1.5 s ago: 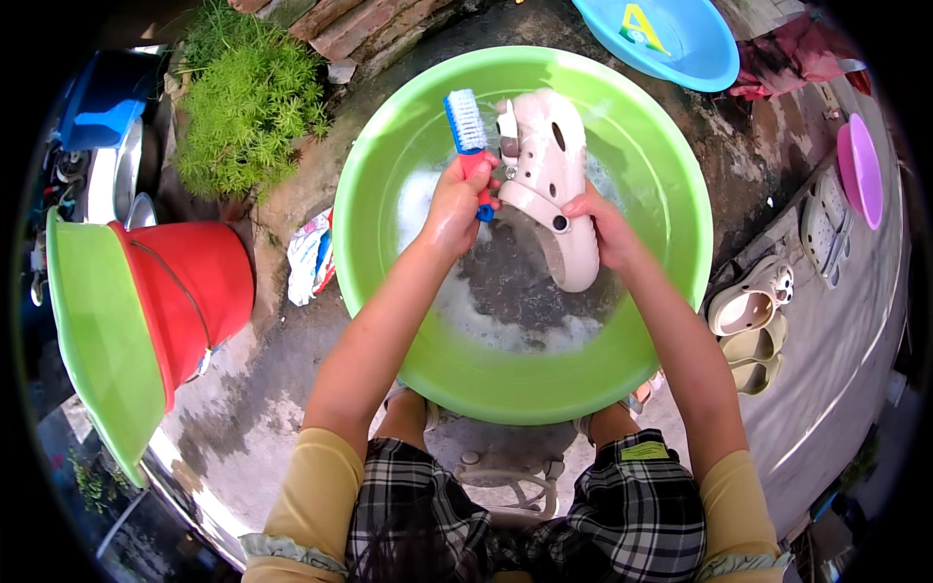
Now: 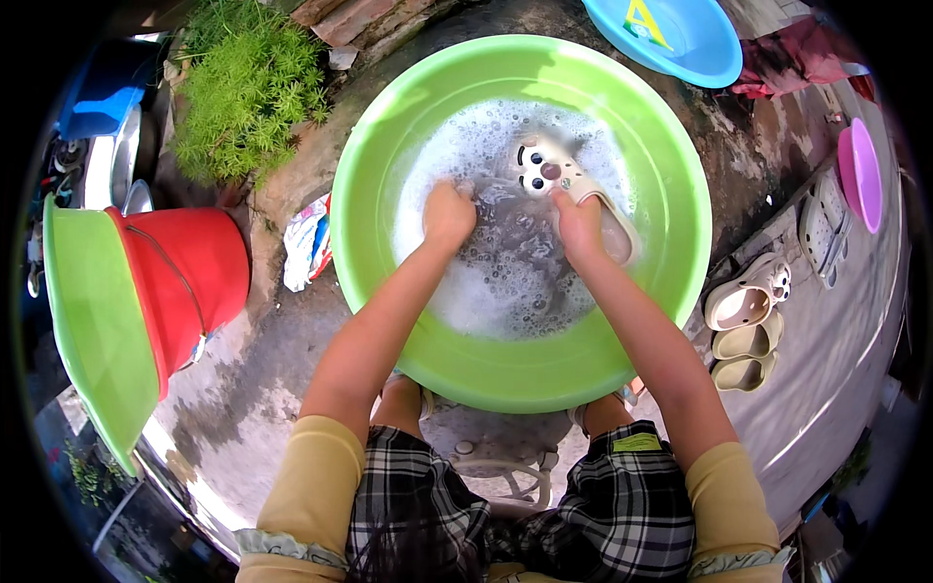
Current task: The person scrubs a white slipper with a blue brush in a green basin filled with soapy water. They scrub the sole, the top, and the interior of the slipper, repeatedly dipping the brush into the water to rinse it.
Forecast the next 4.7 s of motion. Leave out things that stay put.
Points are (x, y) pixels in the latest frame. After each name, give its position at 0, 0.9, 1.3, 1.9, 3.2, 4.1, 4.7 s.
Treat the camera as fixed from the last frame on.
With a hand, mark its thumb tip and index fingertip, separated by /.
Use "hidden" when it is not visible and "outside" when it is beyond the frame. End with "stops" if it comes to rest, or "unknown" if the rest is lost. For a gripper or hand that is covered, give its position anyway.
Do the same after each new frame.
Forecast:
white slipper with cartoon face: (576, 192) (573, 210) (598, 210) (587, 216) (585, 217) (566, 217) (559, 214)
blue scrub brush with red grip: hidden (454, 154) (535, 169) (589, 207) (503, 155) (461, 141) (460, 160)
left hand: (472, 186)/(455, 183) (451, 181)/(447, 164) (531, 192)/(532, 165) (566, 213)/(569, 183) (507, 179)/(503, 154) (479, 153)/(462, 138) (476, 170)/(464, 156)
right hand: (553, 189)/(556, 173) (560, 191)/(559, 177) (540, 213)/(552, 187) (527, 244)/(534, 209) (543, 247)/(551, 218) (591, 179)/(558, 173) (581, 185)/(563, 176)

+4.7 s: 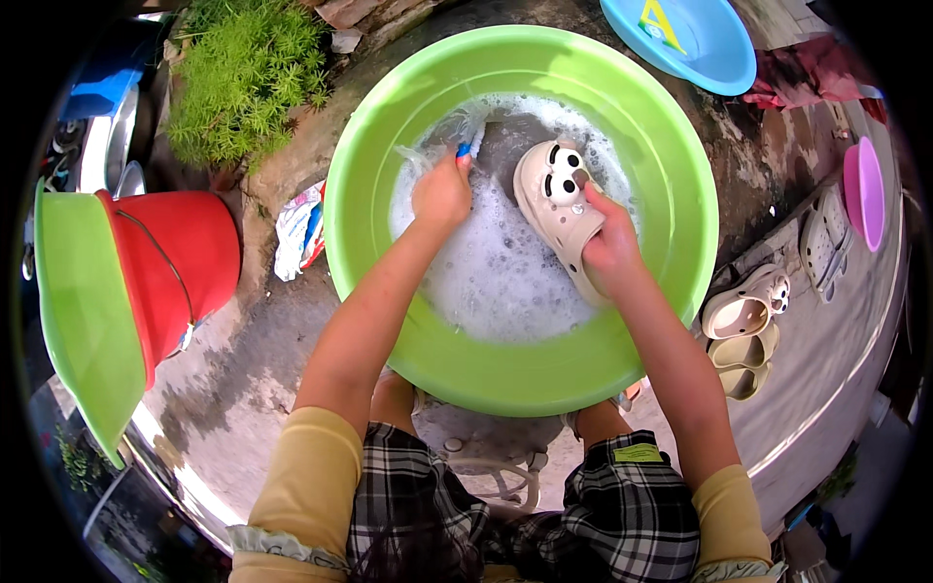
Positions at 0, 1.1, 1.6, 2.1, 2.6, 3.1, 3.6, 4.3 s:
white slipper with cartoon face: (563, 213) (569, 222) (602, 206) (577, 211) (556, 202) (582, 193) (548, 241) (525, 277)
blue scrub brush with red grip: (464, 152) (495, 169) (522, 178) (490, 115) (553, 185) (461, 138) (533, 179) hidden
left hand: (480, 163)/(468, 147) (470, 175)/(489, 160) (496, 193)/(506, 179) (489, 150)/(494, 121) (543, 219)/(556, 187) (491, 158)/(471, 155) (531, 205)/(504, 181) (539, 216)/(524, 172)
right hand: (588, 185)/(570, 175) (606, 192)/(581, 191) (641, 194)/(612, 179) (554, 216)/(550, 194) (595, 180)/(558, 169) (553, 204)/(557, 184) (577, 183)/(522, 195) (506, 239)/(498, 242)

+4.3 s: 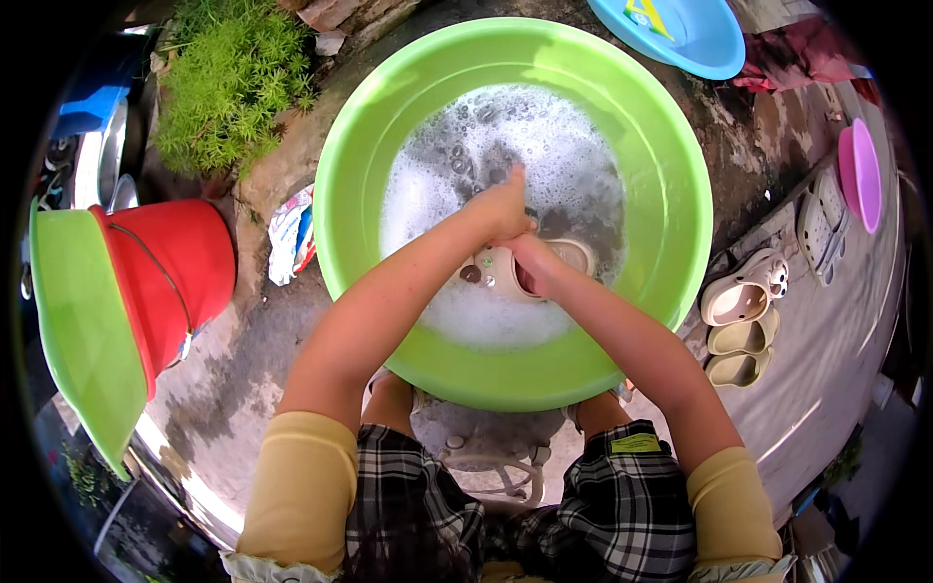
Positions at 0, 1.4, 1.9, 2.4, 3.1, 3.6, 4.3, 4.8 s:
white slipper with cartoon face: (518, 270) (510, 201) (557, 168) (556, 190) (579, 162) (570, 139) (585, 149) (584, 153)
blue scrub brush with red grip: hidden (551, 214) (470, 174) (508, 122) (478, 148) (441, 78) (440, 101) (415, 102)
left hand: (529, 207)/(512, 164) (522, 232)/(524, 187) (475, 208)/(459, 178) (510, 168)/(516, 126) (468, 167)/(464, 144) (440, 96)/(434, 68) (445, 118)/(443, 128) (439, 125)/(440, 133)
right hand: (497, 231)/(488, 236) (605, 165)/(530, 173) (610, 153)/(581, 141) (596, 155)/(562, 150) (616, 145)/(585, 133) (540, 183)/(539, 154) (568, 191)/(566, 169) (556, 204)/(555, 178)

